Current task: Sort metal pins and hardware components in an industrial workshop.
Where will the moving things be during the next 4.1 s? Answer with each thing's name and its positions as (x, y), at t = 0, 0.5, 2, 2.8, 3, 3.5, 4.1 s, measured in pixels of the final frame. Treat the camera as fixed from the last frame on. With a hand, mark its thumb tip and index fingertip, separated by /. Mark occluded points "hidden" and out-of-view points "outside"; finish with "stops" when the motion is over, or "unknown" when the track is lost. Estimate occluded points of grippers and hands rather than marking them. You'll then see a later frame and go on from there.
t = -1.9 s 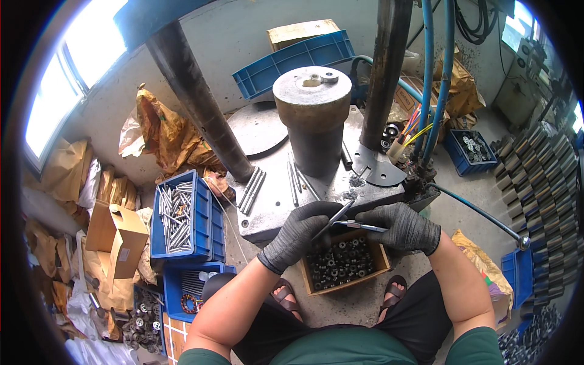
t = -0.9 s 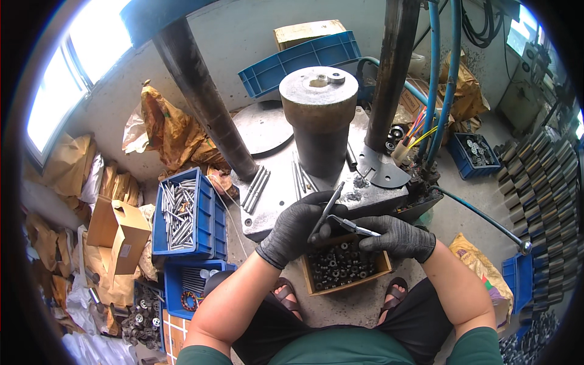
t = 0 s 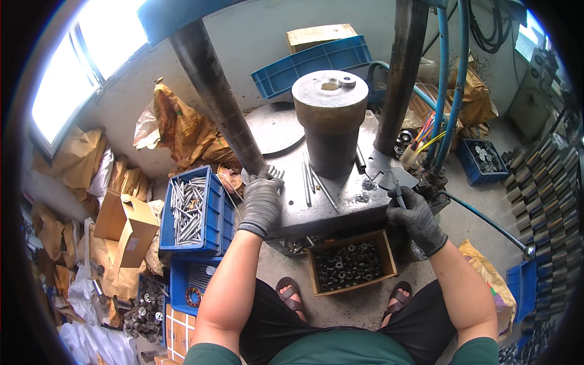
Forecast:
small metal pliers: (399, 194) (384, 210) (377, 198) (364, 204) (359, 208) (359, 211) (378, 203)
steel pin: (306, 185) (306, 185) (340, 205) (311, 190) (311, 193) (316, 194) (335, 203)
left hand: (276, 190)/(281, 184) (309, 198)/(306, 184) (358, 218)/(360, 213) (331, 199)/(334, 203) (330, 202)/(332, 204) (331, 204)/(333, 207) (329, 211)/(331, 200)
right hand: (389, 212)/(388, 201) (387, 215)/(384, 204) (361, 217)/(361, 193) (381, 222)/(369, 192) (382, 218)/(367, 198) (381, 219)/(363, 202) (386, 216)/(380, 198)

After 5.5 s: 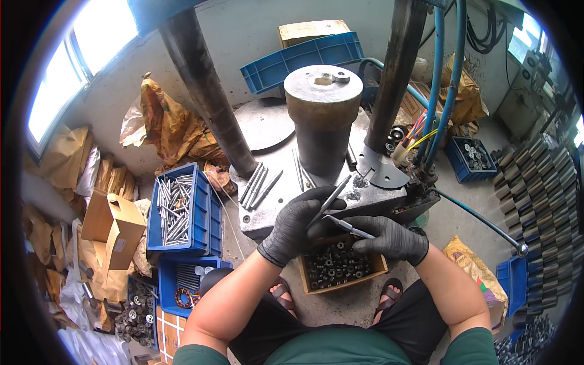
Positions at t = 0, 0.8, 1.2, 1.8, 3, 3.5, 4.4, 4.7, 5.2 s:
small metal pliers: (350, 228) (336, 216) (338, 205) (351, 211) (365, 194) (356, 201) (351, 208) (366, 197) (367, 212)
steel pin: (329, 201) (292, 177) (292, 186) (294, 190) (333, 205) (302, 193) (304, 193) (321, 196) (329, 209)
left hand: (320, 201)/(334, 188) (299, 195)/(306, 176) (304, 195)/(313, 182) (304, 195)/(313, 181) (349, 215)/(350, 213) (322, 200)/(323, 200) (322, 202)/(324, 201) (322, 207)/(326, 192) (325, 215)/(330, 199)
right hand: (357, 250)/(342, 223) (353, 229)/(340, 202) (354, 219)/(347, 199) (361, 212)/(361, 208) (349, 214)/(352, 196) (360, 225)/(357, 190) (371, 218)/(355, 201) (378, 207)/(368, 190) (376, 221)/(368, 206)

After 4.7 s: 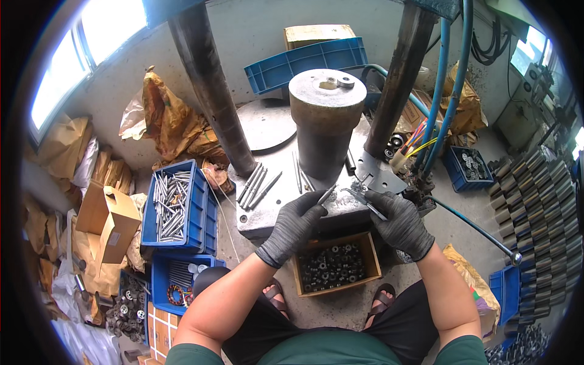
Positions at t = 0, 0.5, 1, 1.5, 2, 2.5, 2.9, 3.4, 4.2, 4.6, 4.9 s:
small metal pliers: (365, 202) (365, 216) (356, 228) (354, 230) (355, 226) (387, 200) (374, 208) (369, 207) (353, 215) (353, 214) (367, 201)
steel pin: (323, 199) (331, 213) (334, 219) (333, 217) (330, 210) (282, 183) (265, 188) stops
steel pin: (297, 172) (297, 172) (297, 172) (297, 172) (297, 172) (297, 172) (297, 172) (298, 173) (298, 187) (293, 186) (290, 185)
left hand: (320, 210)/(325, 195) (324, 218)/(329, 202) (326, 222)/(338, 210) (323, 220)/(339, 206) (323, 221)/(332, 199) (279, 196)/(283, 190) (296, 193)/(297, 181) (303, 205)/(304, 199) (309, 223)/(305, 215) (299, 196)/(296, 187) (296, 189)/(293, 182)
right hand: (376, 212)/(367, 195) (373, 226)/(366, 211) (366, 240)/(356, 220) (361, 241)/(351, 219) (361, 248)/(352, 222) (382, 223)/(380, 208) (377, 221)/(375, 209) (371, 220)/(371, 210) (361, 217)/(361, 210) (359, 214)/(360, 211) (361, 211)/(364, 206)

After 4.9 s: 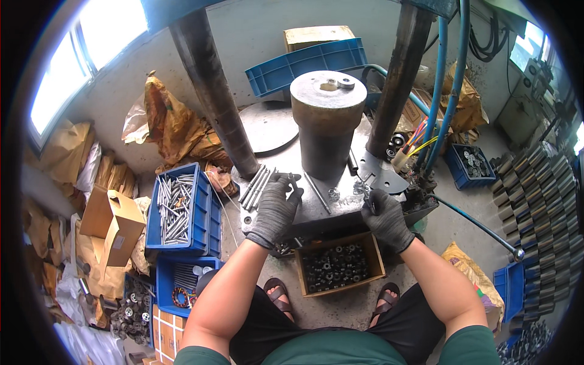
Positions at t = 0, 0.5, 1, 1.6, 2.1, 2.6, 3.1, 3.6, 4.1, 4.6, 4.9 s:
small metal pliers: (370, 200) (384, 206) (372, 209) (355, 213) (352, 215) (374, 201) (377, 210) (363, 225) (357, 228) (354, 223) (367, 202)
steel pin: (293, 185) (344, 204) (342, 209) (308, 191) (310, 194) (335, 198) (340, 205) (344, 213) (341, 211) (327, 202) (312, 192)
left hand: (300, 190)/(297, 183) (346, 223)/(349, 218) (352, 227)/(349, 223) (324, 204)/(328, 207) (325, 206)/(326, 208) (324, 206)/(331, 201) (330, 214)/(332, 204) (328, 218)/(338, 204) (325, 223)/(339, 206) (316, 205)/(333, 192) (304, 200)/(320, 181)
right hand: (364, 210)/(367, 205) (370, 225)/(367, 204) (356, 226)/(355, 210) (374, 228)/(362, 200) (374, 227)/(358, 205) (379, 212)/(376, 196) (384, 223)/(375, 206) (372, 237)/(361, 217) (366, 241)/(356, 220) (355, 244)/(346, 227) (376, 213)/(370, 197)

